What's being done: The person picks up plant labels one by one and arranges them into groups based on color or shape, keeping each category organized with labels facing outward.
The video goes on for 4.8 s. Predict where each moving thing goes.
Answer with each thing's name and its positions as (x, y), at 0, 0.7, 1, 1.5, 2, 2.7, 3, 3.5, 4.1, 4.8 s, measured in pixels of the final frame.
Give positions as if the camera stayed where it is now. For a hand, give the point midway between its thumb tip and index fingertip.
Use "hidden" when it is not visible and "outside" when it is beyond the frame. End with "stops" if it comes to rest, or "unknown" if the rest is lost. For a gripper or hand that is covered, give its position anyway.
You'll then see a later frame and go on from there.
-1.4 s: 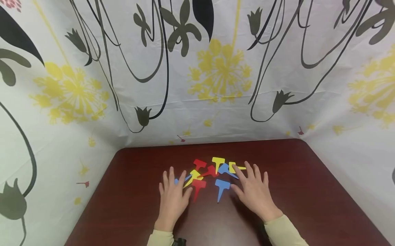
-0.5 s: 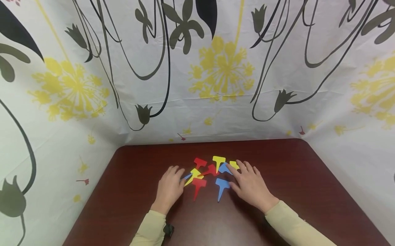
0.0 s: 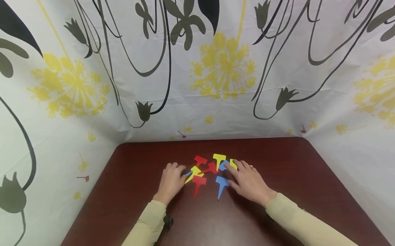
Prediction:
blue plant label: (188, 174) (190, 172) (181, 184) hidden hidden hidden hidden hidden (166, 171) (155, 181)
left hand: (189, 173) (193, 173) (194, 173) (192, 173) (194, 175) (194, 173) (188, 173) (180, 172) (171, 174) (159, 192)
right hand: (230, 174) (225, 178) (224, 180) (223, 183) (224, 184) (223, 184) (223, 184) (223, 184) (221, 183) (220, 188)

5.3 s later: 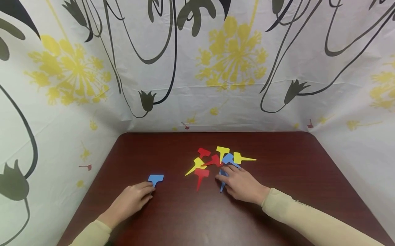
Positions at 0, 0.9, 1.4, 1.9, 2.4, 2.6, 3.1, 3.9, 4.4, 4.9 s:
right hand: (224, 182) (224, 185) (225, 188) (227, 188) (227, 188) (226, 191) (226, 188) (224, 180) (218, 177) (213, 175)

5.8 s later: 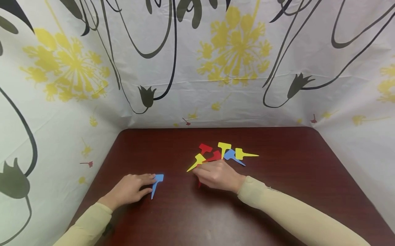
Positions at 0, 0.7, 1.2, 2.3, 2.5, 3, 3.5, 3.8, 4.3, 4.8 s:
blue plant label: hidden hidden (184, 175) (178, 176) (176, 176) (173, 177) stops
left hand: (158, 185) (158, 187) (159, 187) (159, 188) (159, 188) (158, 188) (158, 188) (158, 188) (159, 186) (169, 185)
right hand: (200, 174) (191, 176) (187, 183) (181, 195) (178, 196) (175, 196) (174, 197) (172, 196) (173, 192) (189, 182)

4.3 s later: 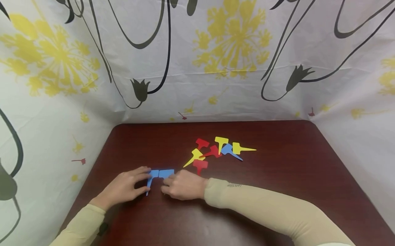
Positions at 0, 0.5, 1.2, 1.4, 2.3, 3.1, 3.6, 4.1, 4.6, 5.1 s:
left hand: (154, 183) (165, 183) (169, 184) stops
right hand: (169, 190) (186, 179) (204, 166) (212, 161) (236, 154) (239, 159) (240, 158) (240, 156) (239, 151) (237, 150)

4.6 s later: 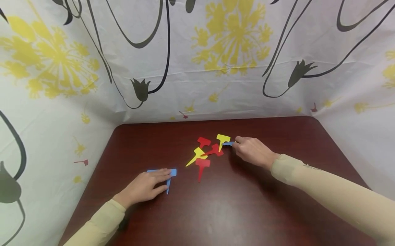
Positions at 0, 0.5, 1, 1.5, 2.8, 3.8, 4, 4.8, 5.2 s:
blue plant label: (229, 143) (227, 146) (227, 147) (224, 147) (195, 163) (184, 170) stops
right hand: (241, 149) (240, 148) (238, 148) (234, 149) (206, 163) (193, 178) (191, 182) (189, 187) (190, 188)

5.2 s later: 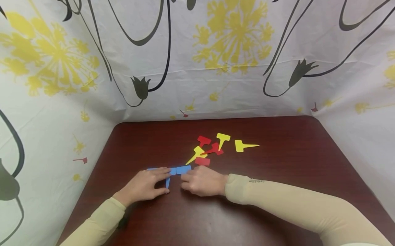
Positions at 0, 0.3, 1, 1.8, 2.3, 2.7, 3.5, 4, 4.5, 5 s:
red plant label: (202, 162) (202, 162) (202, 162) (201, 160) (201, 161) (201, 160) hidden hidden (194, 164) (198, 166)
left hand: (174, 183) (174, 182) (174, 182) (184, 183) stops
right hand: (189, 187) (190, 181) (192, 177) (203, 179) (203, 179) (203, 179) (203, 171) (198, 167) (202, 176) (206, 183)

